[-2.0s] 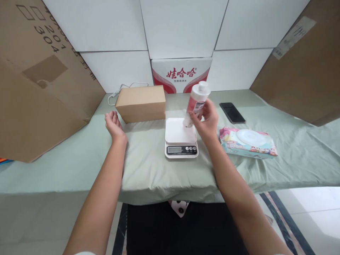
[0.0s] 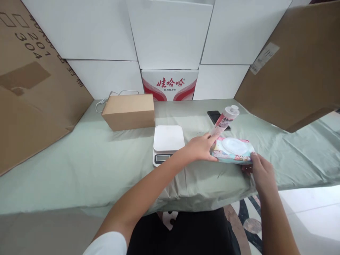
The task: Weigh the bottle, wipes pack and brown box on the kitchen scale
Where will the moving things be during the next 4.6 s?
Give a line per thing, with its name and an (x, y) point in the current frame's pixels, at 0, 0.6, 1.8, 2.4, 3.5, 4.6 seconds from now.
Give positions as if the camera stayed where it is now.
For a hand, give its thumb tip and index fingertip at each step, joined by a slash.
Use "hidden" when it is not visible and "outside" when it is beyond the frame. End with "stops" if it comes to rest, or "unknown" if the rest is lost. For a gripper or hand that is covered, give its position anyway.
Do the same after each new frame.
pink and blue wipes pack: (232, 149) (169, 128) (168, 130) stops
left hand: (218, 162)/(220, 136) (158, 139)/(156, 117) (156, 143)/(153, 118) (154, 142)/(151, 117) (153, 141)/(150, 117) (154, 141)/(151, 120)

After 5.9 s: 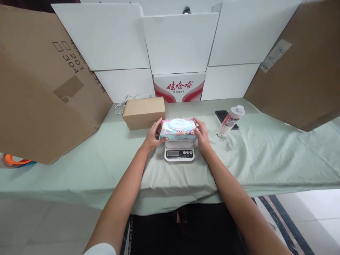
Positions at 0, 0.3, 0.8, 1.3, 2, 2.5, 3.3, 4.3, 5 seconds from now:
pink and blue wipes pack: (178, 128) (178, 128) (180, 129) (249, 151) (241, 152) stops
small brown cardboard box: (144, 113) (144, 113) (144, 113) (144, 113) (144, 113) (145, 112) (179, 122) stops
left hand: (168, 139)/(162, 118) (168, 139)/(163, 118) (170, 139)/(165, 117) (241, 168)/(231, 133) (141, 116)/(138, 113) (125, 116)/(130, 115) (148, 129)/(152, 127) (137, 122)/(139, 131) (140, 123)/(134, 133)
right hand: (194, 128)/(191, 119) (186, 133)/(185, 123) (187, 137)/(186, 128) (259, 161)/(259, 151) (248, 161)/(255, 140) unknown

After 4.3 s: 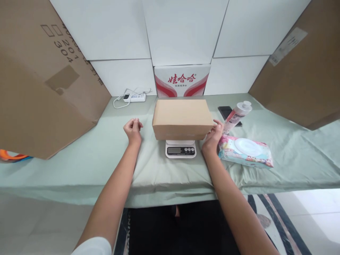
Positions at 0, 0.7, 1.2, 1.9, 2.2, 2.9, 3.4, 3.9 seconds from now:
left hand: (137, 118)/(139, 127) (141, 119)/(134, 129) (140, 118)/(134, 129) (144, 117)/(135, 128) (143, 118)/(136, 128) (143, 117)/(135, 128) (146, 117)/(137, 128) (150, 121)/(144, 129)
right hand: (219, 124)/(214, 121) (217, 123)/(209, 126) stops

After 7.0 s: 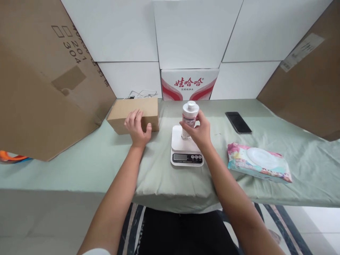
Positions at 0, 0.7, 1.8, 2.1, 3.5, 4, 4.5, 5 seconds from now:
white bottle with pink label: (189, 120) (191, 120) (191, 120) (220, 112) (253, 125) stops
pink and blue wipes pack: (259, 162) (259, 162) (259, 162) (259, 162) (265, 165) (246, 148) (188, 130) (187, 130)
left hand: (152, 124)/(143, 111) (164, 142)/(159, 143) (166, 142)/(159, 142) (166, 142)/(158, 142) (243, 172)/(249, 146) (224, 162)/(234, 137) (175, 141)/(179, 120) (164, 139)/(161, 116)
right hand: (181, 122)/(187, 116) (198, 119)/(195, 117) (187, 124)/(190, 116) (212, 118)/(220, 108) unknown

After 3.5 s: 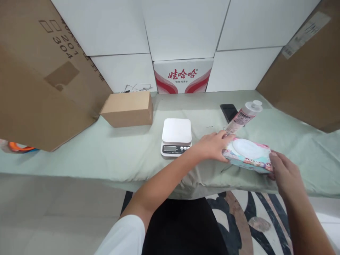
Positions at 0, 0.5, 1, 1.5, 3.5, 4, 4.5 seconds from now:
pink and blue wipes pack: (248, 154) (228, 138) (177, 122) (176, 122) (252, 153) (231, 146) (231, 146)
left hand: (229, 162)/(237, 137) (207, 151)/(218, 128) (164, 133)/(168, 113) (153, 131)/(151, 108) (237, 160)/(240, 130) (97, 106)/(91, 103) (94, 108)/(109, 106)

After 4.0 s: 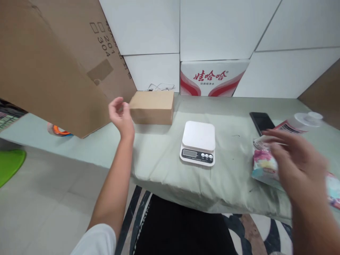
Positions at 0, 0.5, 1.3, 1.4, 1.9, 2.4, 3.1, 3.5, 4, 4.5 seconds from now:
small brown cardboard box: (151, 107) (152, 106) (210, 122) (209, 123) (209, 122) (210, 123) (152, 104) (154, 109) (157, 107) (157, 107)
left hand: (127, 102)/(122, 99) (123, 104)/(134, 103) (170, 132)/(174, 119) (171, 133)/(174, 119) (167, 132)/(171, 114) (171, 136)/(173, 117) (120, 107)/(131, 101) (126, 106)/(134, 104) (121, 106)/(128, 104) (120, 108)/(122, 104)
right hand: (267, 145)/(264, 134) (167, 109)/(164, 100) (230, 141)/(244, 121) (230, 140)/(244, 121) (233, 144)/(255, 123) (228, 144)/(248, 124) (170, 114)/(172, 98) (168, 113)/(169, 108) (191, 117)/(193, 99) unknown

